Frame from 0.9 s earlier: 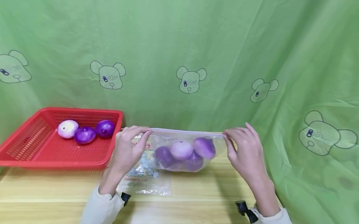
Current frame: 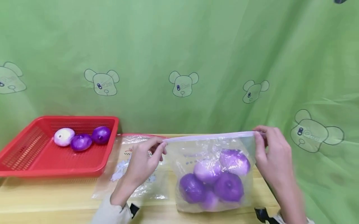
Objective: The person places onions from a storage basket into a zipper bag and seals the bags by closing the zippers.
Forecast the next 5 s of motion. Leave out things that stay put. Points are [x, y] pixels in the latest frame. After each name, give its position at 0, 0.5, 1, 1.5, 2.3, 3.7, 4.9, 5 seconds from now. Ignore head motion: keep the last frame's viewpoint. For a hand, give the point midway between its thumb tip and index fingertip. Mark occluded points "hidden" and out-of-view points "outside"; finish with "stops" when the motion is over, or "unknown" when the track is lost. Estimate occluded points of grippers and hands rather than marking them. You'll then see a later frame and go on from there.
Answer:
clear bag of onions with pale zipper: [212, 172] [211, 165] [204, 166] [207, 163] stops
printed clear bag with red zipper: [132, 166] [132, 166] [132, 166] [132, 166] [127, 168] [130, 156] [145, 150] [147, 150]
left hand: [175, 143] [170, 162] [166, 189] [167, 190] [165, 182] [154, 159] [145, 155] [141, 159]
right hand: [260, 130] [238, 126] [221, 136] [176, 141] [182, 138] [151, 166] [182, 145] [185, 142]

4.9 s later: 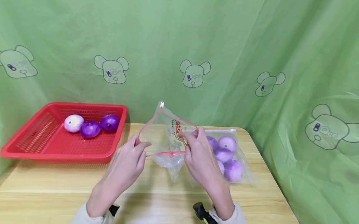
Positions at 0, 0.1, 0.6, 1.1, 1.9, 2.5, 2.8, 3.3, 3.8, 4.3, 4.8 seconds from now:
printed clear bag with red zipper: [168, 140] [170, 141] [169, 133] [160, 146] [161, 145] [161, 145] [164, 145] [164, 145] stops
left hand: [156, 146] [152, 149] [149, 144] [143, 146] [146, 140] [127, 125] [123, 123] [122, 123] [123, 125] [121, 125] [119, 125]
right hand: [193, 137] [196, 135] [199, 132] [186, 141] [183, 142] [184, 141] [186, 140] [188, 142] [187, 144] [186, 144] [184, 142]

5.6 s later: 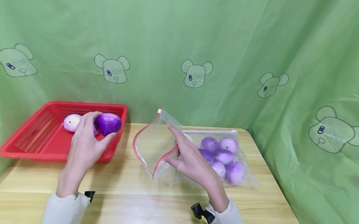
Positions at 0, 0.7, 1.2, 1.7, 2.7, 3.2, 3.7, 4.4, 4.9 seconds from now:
dark purple onion: [108, 124] [150, 141] [146, 144] [174, 145] stops
left hand: [119, 124] [159, 141] [157, 145] [152, 145] [148, 140] [143, 138] [144, 139] [135, 137] [124, 131]
right hand: [176, 142] [178, 142] [180, 142] [180, 141] [179, 139] [182, 138] stops

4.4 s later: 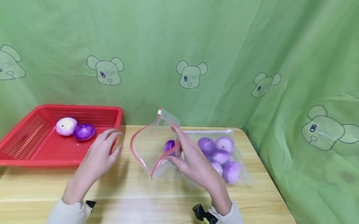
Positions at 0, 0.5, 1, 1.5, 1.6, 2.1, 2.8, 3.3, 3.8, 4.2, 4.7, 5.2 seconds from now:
purple onion: [85, 132] [85, 132] [86, 131] [86, 131] [86, 131] [88, 135] [92, 136] [96, 135] [102, 134] [114, 132] [127, 136] [146, 148]
left hand: [131, 140] [119, 134] [109, 129] [100, 131] [100, 132] [103, 135] [105, 135] [109, 134] [114, 132] [122, 132] [137, 137] [155, 149]

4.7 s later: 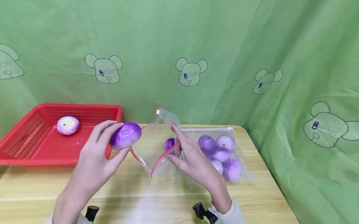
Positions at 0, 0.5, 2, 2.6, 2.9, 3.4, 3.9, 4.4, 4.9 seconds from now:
purple onion: [126, 136] [145, 147] [170, 167] stops
left hand: [136, 136] [154, 148] [158, 156] [150, 148] [146, 143] [132, 138] [117, 133] [106, 128] [98, 126]

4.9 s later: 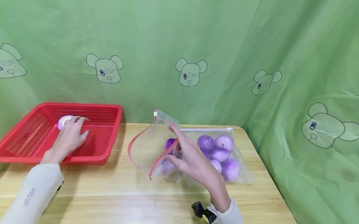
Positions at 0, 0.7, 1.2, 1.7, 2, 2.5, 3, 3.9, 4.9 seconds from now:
white and purple onion: [66, 123] [69, 122] [71, 127] [72, 131] [75, 128] [84, 128] [99, 130] [123, 136] [138, 150]
left hand: [99, 125] [87, 128] [79, 131] [85, 131] [89, 126] [96, 125] [110, 129] [135, 136] [152, 151]

